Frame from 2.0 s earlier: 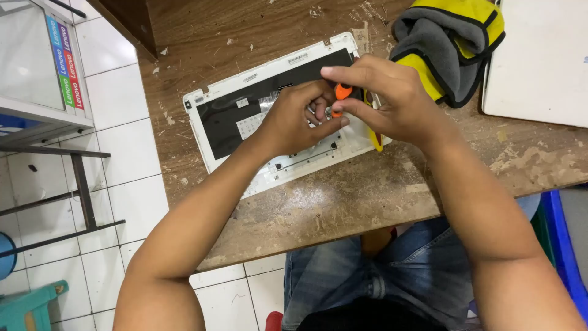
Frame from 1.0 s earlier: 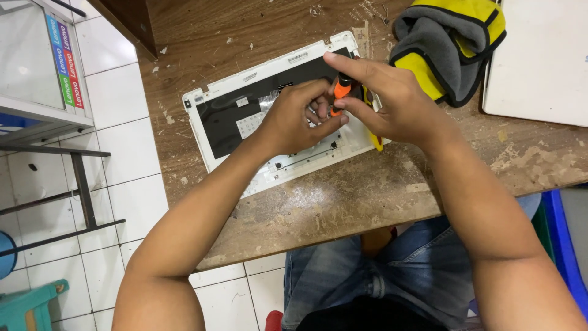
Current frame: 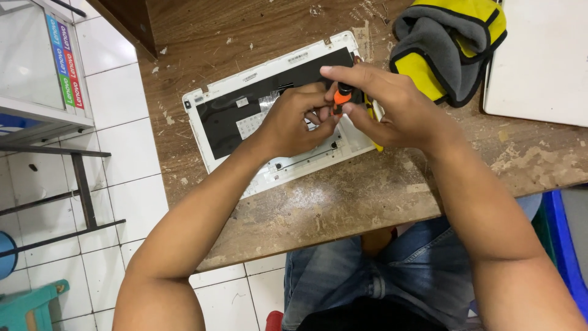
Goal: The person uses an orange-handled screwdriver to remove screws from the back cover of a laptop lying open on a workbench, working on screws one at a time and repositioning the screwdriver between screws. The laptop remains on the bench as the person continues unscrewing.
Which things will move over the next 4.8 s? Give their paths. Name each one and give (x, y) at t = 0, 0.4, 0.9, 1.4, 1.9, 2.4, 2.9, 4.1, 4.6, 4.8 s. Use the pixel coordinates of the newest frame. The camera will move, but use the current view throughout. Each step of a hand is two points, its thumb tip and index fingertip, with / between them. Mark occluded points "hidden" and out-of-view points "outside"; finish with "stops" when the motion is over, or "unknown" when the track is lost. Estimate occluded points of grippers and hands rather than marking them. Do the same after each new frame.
left hand: (337, 117)/(334, 120) (331, 118)/(339, 110) (345, 123)/(333, 109) (340, 122)/(335, 108) (342, 119)/(330, 111) (344, 122)/(332, 111) stops
right hand: (343, 104)/(325, 73) (342, 99)/(327, 65) (336, 106)/(329, 61) (336, 103)/(328, 53) (338, 100)/(330, 69) (336, 105)/(329, 72) (335, 105)/(329, 75) (343, 103)/(320, 81) (333, 106)/(321, 70) (330, 111)/(321, 77)

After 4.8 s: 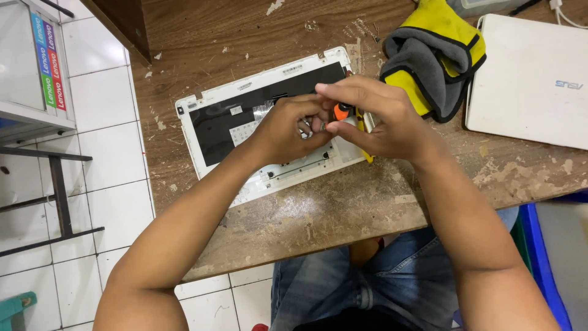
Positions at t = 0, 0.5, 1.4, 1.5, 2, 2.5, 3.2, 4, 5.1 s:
right hand: (324, 122)/(317, 89) (329, 114)/(314, 82) (336, 110)/(317, 88) (328, 119)/(320, 86) (333, 115)/(323, 87) (339, 112)/(328, 74) (328, 120)/(319, 90) (331, 117)/(324, 81) (338, 116)/(322, 80)

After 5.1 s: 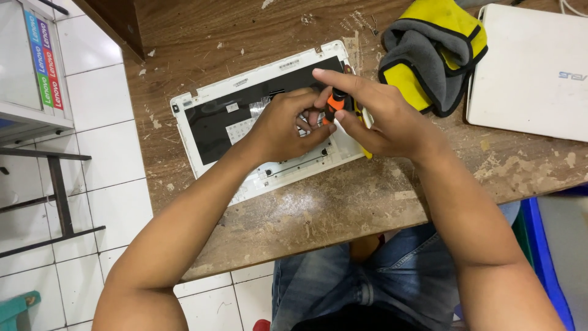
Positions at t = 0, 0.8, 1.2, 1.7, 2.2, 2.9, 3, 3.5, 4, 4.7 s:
orange-handled screwdriver: (334, 105) (344, 100) (348, 102) (342, 104) (332, 111) (331, 106) (332, 107) (332, 106) (333, 103) (335, 100)
left hand: (334, 129)/(332, 112) (318, 131)/(337, 115) (318, 133)/(335, 120) (318, 131)/(330, 119) (324, 130)/(324, 121) (334, 135)/(326, 121) (323, 127)/(323, 125) (326, 127)/(321, 130) (327, 127)/(319, 128) (336, 128)/(323, 120)
right hand: (335, 112)/(318, 75) (334, 109)/(333, 71) (331, 117)/(332, 80) (328, 120)/(321, 82) (325, 130)/(315, 92) (333, 120)/(323, 73) (332, 119)/(318, 80) (332, 119)/(318, 76) (337, 110)/(323, 69) (329, 110)/(324, 73)

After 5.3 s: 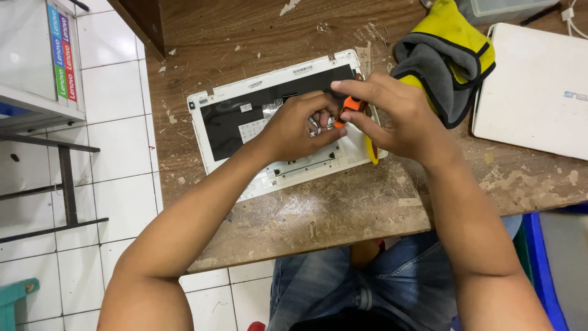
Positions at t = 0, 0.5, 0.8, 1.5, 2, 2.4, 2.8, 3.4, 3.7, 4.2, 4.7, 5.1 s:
right hand: (342, 114)/(336, 85) (342, 119)/(333, 93) (345, 116)/(341, 75) (342, 120)/(342, 90) (337, 124)/(337, 93) (345, 122)/(336, 100) (346, 116)/(345, 86) (343, 126)/(338, 102) (343, 117)/(344, 99) (339, 117)/(335, 87) (340, 116)/(339, 90) (338, 124)/(340, 78)

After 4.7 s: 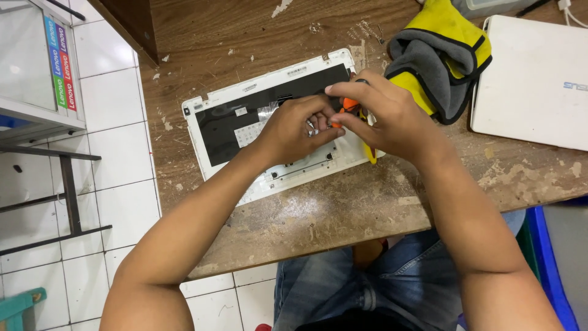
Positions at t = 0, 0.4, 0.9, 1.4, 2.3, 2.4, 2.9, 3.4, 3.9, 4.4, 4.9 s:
right hand: (335, 117)/(332, 91) (333, 125)/(332, 79) (332, 128)/(330, 86) (331, 126)/(331, 81) (337, 124)/(328, 92) (332, 123)/(333, 86) (333, 128)/(325, 95) (334, 120)/(329, 87) (334, 120)/(332, 84) (334, 115)/(331, 77) (334, 122)/(328, 76)

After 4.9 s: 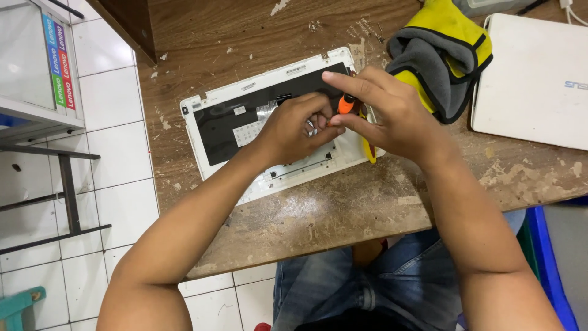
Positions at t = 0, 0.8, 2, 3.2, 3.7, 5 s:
left hand: (341, 132)/(325, 127) (336, 131)/(337, 125) (342, 130)/(330, 125) (331, 136)/(332, 129) (333, 129)/(332, 127) (339, 134)/(329, 122)
right hand: (333, 121)/(328, 75) (330, 126)/(322, 93) (336, 115)/(335, 83) (340, 123)/(324, 87) (336, 121)/(325, 82) (338, 112)/(328, 79)

